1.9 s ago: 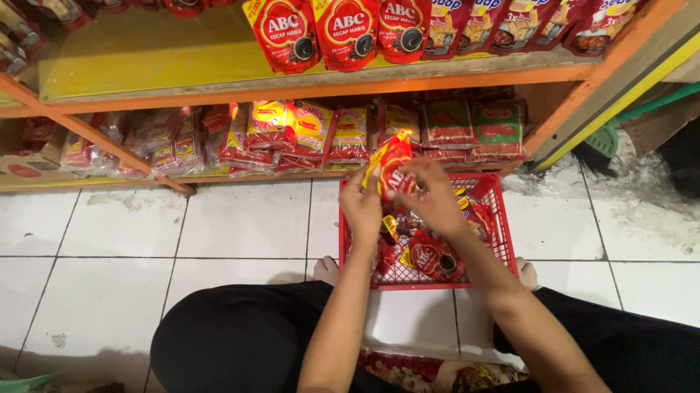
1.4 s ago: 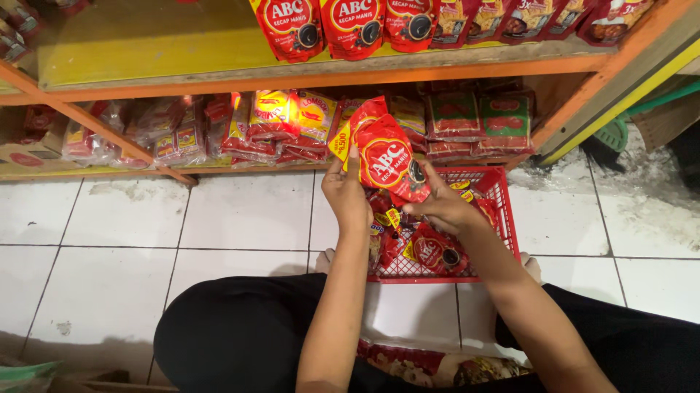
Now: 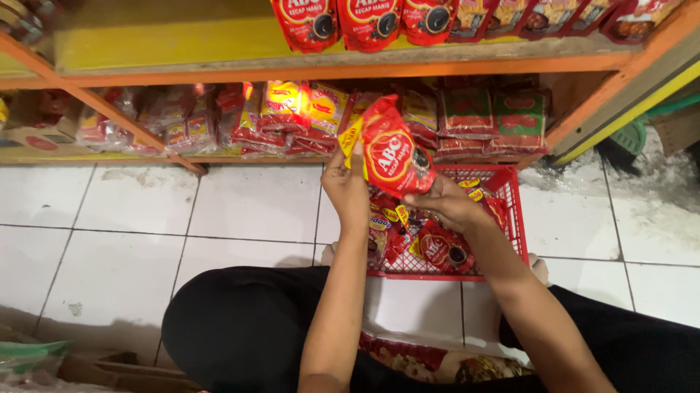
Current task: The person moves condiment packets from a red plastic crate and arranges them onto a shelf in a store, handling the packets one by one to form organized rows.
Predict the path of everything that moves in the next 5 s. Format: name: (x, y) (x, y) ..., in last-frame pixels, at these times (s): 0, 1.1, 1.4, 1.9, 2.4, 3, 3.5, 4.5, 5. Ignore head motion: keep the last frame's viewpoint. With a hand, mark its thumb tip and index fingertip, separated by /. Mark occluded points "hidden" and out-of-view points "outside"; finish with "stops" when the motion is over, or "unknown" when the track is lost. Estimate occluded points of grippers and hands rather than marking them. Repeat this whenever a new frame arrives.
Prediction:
red ABC soy sauce pouch: (396, 158) (206, 43) outside outside outside outside stops
red ABC soy sauce pouch: (366, 123) (115, 62) (110, 66) (84, 58) (102, 47) (171, 9) (225, 10) (177, 10) (198, 3)
left hand: (358, 146)/(359, 135) (67, 52)/(89, 64) (65, 59)/(87, 72) (33, 47)/(64, 49) (48, 30)/(76, 36) outside (197, 39)/(198, 37) (173, 52)/(163, 42) (218, 41)/(181, 26)
right hand: (408, 200)/(402, 174) (266, 46)/(269, 52) (212, 5)/(221, 1) (205, 67)/(160, 38) (236, 31)/(220, 7) (205, 66)/(216, 27) (218, 74)/(209, 38) (206, 34)/(206, 28) (210, 87)/(217, 34)

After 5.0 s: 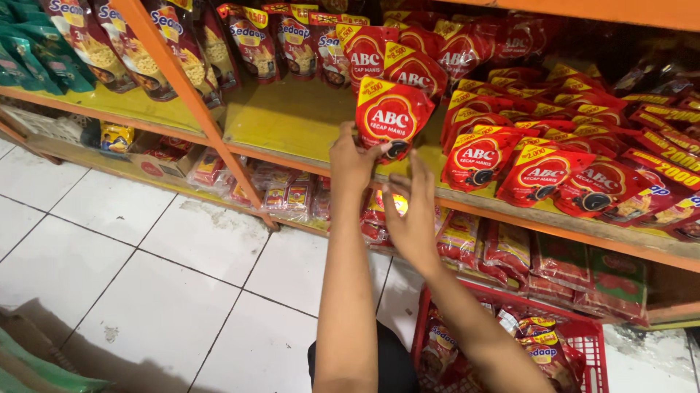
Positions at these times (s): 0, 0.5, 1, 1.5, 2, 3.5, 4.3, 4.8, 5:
red ABC soy sauce pouch: (390, 118) (412, 97) (410, 78) stops
red ABC soy sauce pouch: (516, 385) (516, 385) (516, 385) (516, 385) (504, 381) (546, 297) (515, 300) (451, 195) (384, 112)
red ABC soy sauce pouch: hidden hidden hidden hidden hidden hidden hidden (535, 297) (501, 283)
left hand: (390, 146)/(362, 127) (404, 126)/(382, 116) (474, 148)/(460, 133) (504, 329)/(497, 319) (482, 347)/(484, 324) (539, 325)/(524, 288) (493, 288)/(486, 284) (418, 179)/(420, 180) (351, 93)/(363, 90)
right hand: (387, 189)/(414, 152) (430, 226)/(443, 192) (544, 259)/(545, 241) (553, 340)/(552, 331) (506, 381)/(511, 374) (551, 359)/(576, 352) (569, 350)/(564, 346) (557, 307)/(558, 301) (525, 292)/(534, 295)

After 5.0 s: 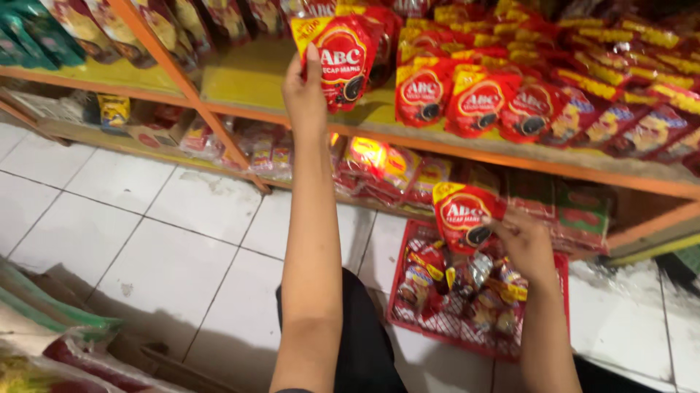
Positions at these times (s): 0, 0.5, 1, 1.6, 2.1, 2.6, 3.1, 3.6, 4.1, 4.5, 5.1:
red ABC soy sauce pouch: (338, 60) (353, 67) (365, 66) (350, 62) stops
red ABC soy sauce pouch: (466, 216) (437, 208) (408, 212) (295, 69) (283, 75) (290, 58) (290, 49) stops
left hand: (309, 46)/(323, 44) (348, 103)/(324, 88) (371, 96)/(358, 86) (286, 84)/(297, 86) (325, 116)/(288, 87) (323, 98)/(284, 65) (317, 88)/(272, 54) (516, 235)/(515, 225) (466, 275)/(468, 258) (464, 277)/(463, 260) (443, 246)/(443, 248)
right hand: (486, 222)/(496, 224) (463, 218)/(471, 215) (435, 221)/(441, 218) (334, 81)/(342, 80) (324, 72)/(336, 90) (342, 92)/(346, 78) (358, 120)/(361, 95) (506, 252)/(509, 244) (508, 316)/(511, 309) (522, 294)/(539, 285) (455, 291)/(469, 258)

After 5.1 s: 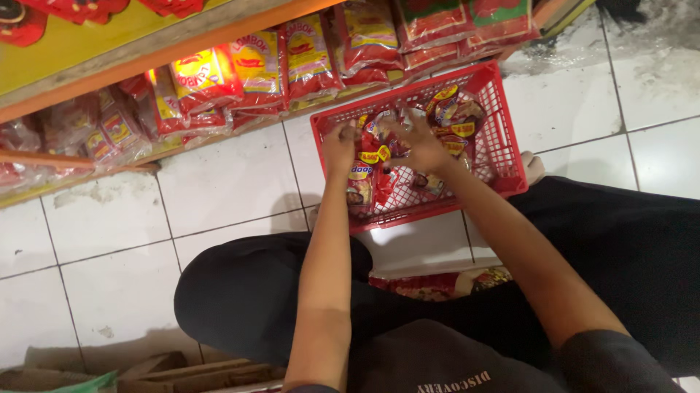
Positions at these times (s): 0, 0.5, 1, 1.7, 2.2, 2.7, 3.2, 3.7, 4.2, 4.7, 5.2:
red ABC soy sauce pouch: hidden hidden hidden (358, 156) (359, 119) (206, 69) outside outside outside outside outside
red ABC soy sauce pouch: hidden hidden hidden (345, 188) (345, 188) (350, 178) (320, 167) (300, 168) (206, 164) (175, 157) outside
maroon Sedaap soy sauce pouch: (360, 183) (360, 183) (407, 161) (394, 160) stops
maroon and silver sauce pouch: (407, 126) (425, 133) hidden hidden hidden hidden hidden hidden hidden hidden hidden
left hand: (355, 125)/(357, 126) (348, 165)/(342, 142) (356, 135)/(354, 129) (355, 140)/(341, 125) (353, 119)/(342, 109) (196, 71)/(195, 66) outside outside outside outside outside
right hand: (388, 166)/(386, 125) (437, 133)/(442, 105) (413, 142)/(406, 126) (373, 165)/(367, 130) (364, 98)/(363, 94) (354, 172)/(349, 153) (333, 150)/(330, 152) (315, 148)/(306, 138) (210, 131)/(207, 132) (175, 122)/(171, 116) outside

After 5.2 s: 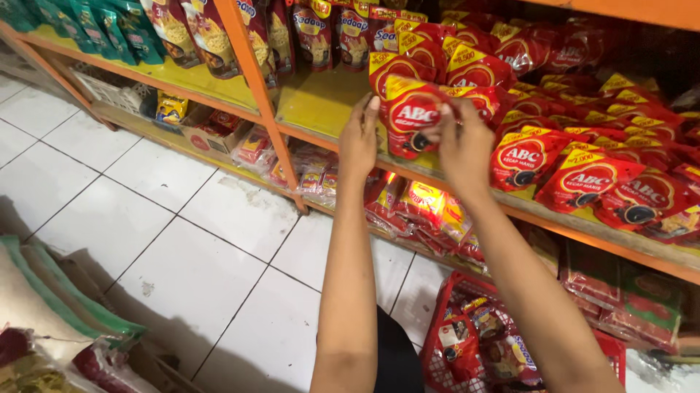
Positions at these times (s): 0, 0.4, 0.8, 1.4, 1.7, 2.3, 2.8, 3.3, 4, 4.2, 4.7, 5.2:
red ABC soy sauce pouch: (415, 117) (402, 105) (416, 99) hidden hidden hidden (414, 106) stops
red ABC soy sauce pouch: (458, 342) (458, 342) (458, 342) (458, 342) (465, 342) (558, 305) (585, 304) (551, 257) (580, 271) (621, 302) (584, 298) (553, 334)
left hand: (374, 107)/(369, 104) (424, 140)/(381, 102) (440, 136)/(382, 95) (484, 333)/(495, 308) (470, 309)/(477, 295) (527, 339)/(531, 300) (558, 299)/(554, 290) (533, 271)/(535, 263) (541, 269)/(542, 264) (570, 292)/(570, 279) (591, 305)/(596, 277) (582, 290)/(594, 267)
right hand: (447, 109)/(443, 106) (446, 165)/(450, 146) (491, 219)/(491, 205) (499, 330)/(501, 322) (453, 364)/(477, 343) (558, 307)/(558, 316) (646, 296)/(626, 298) (595, 299)/(591, 296) (591, 334)/(599, 306) (569, 322)/(589, 291) (622, 309)/(593, 293) (562, 318)/(531, 330)

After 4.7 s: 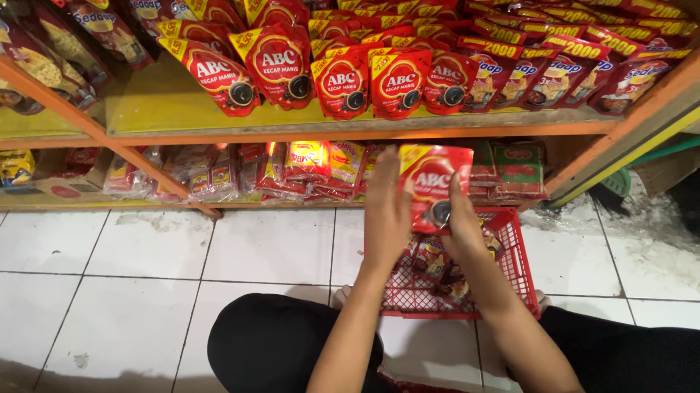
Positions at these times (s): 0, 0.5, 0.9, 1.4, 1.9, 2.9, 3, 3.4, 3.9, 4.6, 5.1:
red ABC soy sauce pouch: (433, 186) (412, 223) (406, 213) (404, 192) (418, 202) (414, 156) (404, 159) (398, 162) (257, 111) (251, 99) (252, 96)
left hand: (415, 188)/(412, 164) (403, 179)/(410, 157) (357, 165)/(365, 159) (383, 183)/(399, 158) (409, 199)/(435, 189) (463, 143)/(450, 112) (489, 131)/(466, 88) (370, 128)/(355, 99) (236, 97)/(242, 98) (250, 107)/(242, 99) (240, 103)/(236, 102)
right hand: (452, 181)/(438, 179) (418, 209)/(404, 229) (436, 195)/(416, 211) (434, 199)/(423, 165) (425, 197)/(418, 160) (430, 193)/(430, 155) (432, 195)/(443, 139) (436, 152)/(420, 143) (291, 87)/(306, 104) (267, 120)/(282, 72) (292, 130)/(298, 102)

